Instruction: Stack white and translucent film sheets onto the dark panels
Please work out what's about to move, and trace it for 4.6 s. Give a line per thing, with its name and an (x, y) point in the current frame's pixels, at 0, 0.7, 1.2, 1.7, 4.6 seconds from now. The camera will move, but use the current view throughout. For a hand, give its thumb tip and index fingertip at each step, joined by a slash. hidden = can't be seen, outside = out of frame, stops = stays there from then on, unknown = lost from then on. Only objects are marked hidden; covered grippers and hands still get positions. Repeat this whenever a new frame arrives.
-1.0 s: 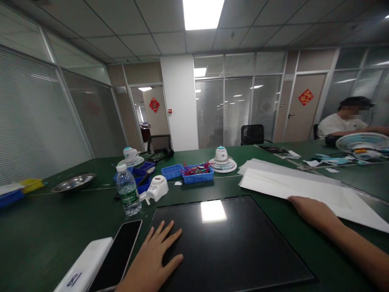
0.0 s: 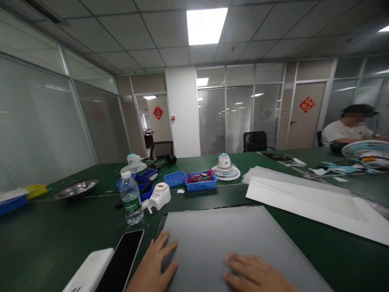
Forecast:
white film sheet: (313, 205) (316, 195) (277, 221) (232, 245) (231, 251)
left hand: (175, 260)/(176, 239) (176, 259)/(174, 242) (173, 250)/(173, 239) (174, 252)/(173, 237) unknown
right hand: outside/(226, 272) (308, 206)/(304, 203) (275, 239)/(264, 236) unknown

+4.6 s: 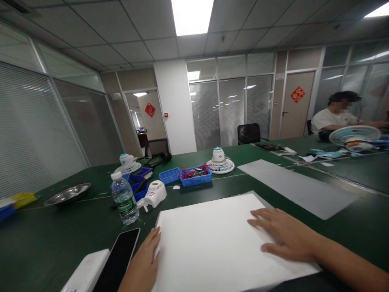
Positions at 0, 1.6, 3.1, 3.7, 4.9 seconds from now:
translucent film sheet: (292, 185) hidden (212, 242) (215, 242) (216, 242)

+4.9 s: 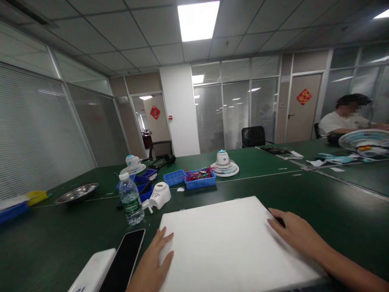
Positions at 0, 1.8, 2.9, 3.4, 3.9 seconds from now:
dark glossy panel: hidden hidden (250, 258) (271, 227) (292, 196)
white film sheet: (225, 243) (225, 243) (232, 227) (268, 204) (293, 188)
translucent film sheet: (225, 243) (234, 236) (233, 226) (266, 205) (293, 188)
left hand: (172, 252)/(173, 235) (171, 259)/(179, 253) (165, 260)/(178, 240) (162, 257)/(169, 232) (165, 252)/(171, 234)
right hand: (270, 220)/(267, 212) (291, 199)/(289, 198) unknown

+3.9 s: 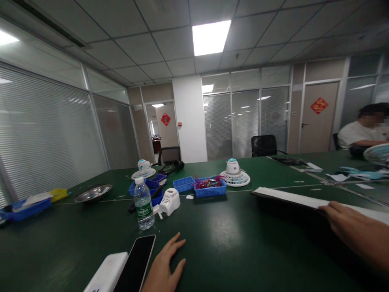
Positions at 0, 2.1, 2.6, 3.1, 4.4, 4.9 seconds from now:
dark glossy panel: (316, 213) outside stops
white film sheet: (316, 204) (309, 197) stops
translucent film sheet: (316, 204) (311, 201) (274, 228) (241, 248) (247, 257) (247, 257)
left hand: (181, 260)/(186, 242) (185, 266)/(188, 249) (176, 244)/(183, 237) (191, 246)/(178, 225) (191, 260)/(193, 244) (183, 244)/(182, 235)
right hand: (333, 218)/(324, 213) (329, 222)/(318, 214) (288, 269)/(266, 259) (289, 273)/(271, 255) unknown

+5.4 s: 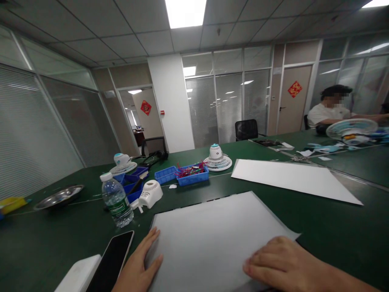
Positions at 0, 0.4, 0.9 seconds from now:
white film sheet: (289, 178) (289, 177) (297, 178)
left hand: (160, 254)/(158, 231) (157, 254)/(160, 234) (160, 258)/(162, 239)
right hand: (271, 287)/(249, 265) (296, 191)/(295, 179) (299, 190)/(300, 193)

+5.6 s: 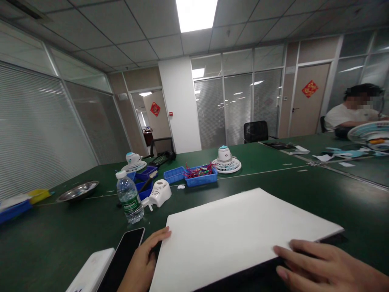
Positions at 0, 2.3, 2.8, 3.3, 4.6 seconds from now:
dark glossy panel: (261, 274) (293, 200) (237, 251) (233, 244) (233, 244)
translucent film sheet: hidden (282, 171) outside stops
white film sheet: (234, 232) (290, 182) (313, 184) stops
translucent film sheet: hidden hidden (324, 212) (317, 203) (245, 251)
left hand: (163, 251)/(170, 234) (169, 253)/(166, 228) (152, 236)/(165, 231) unknown

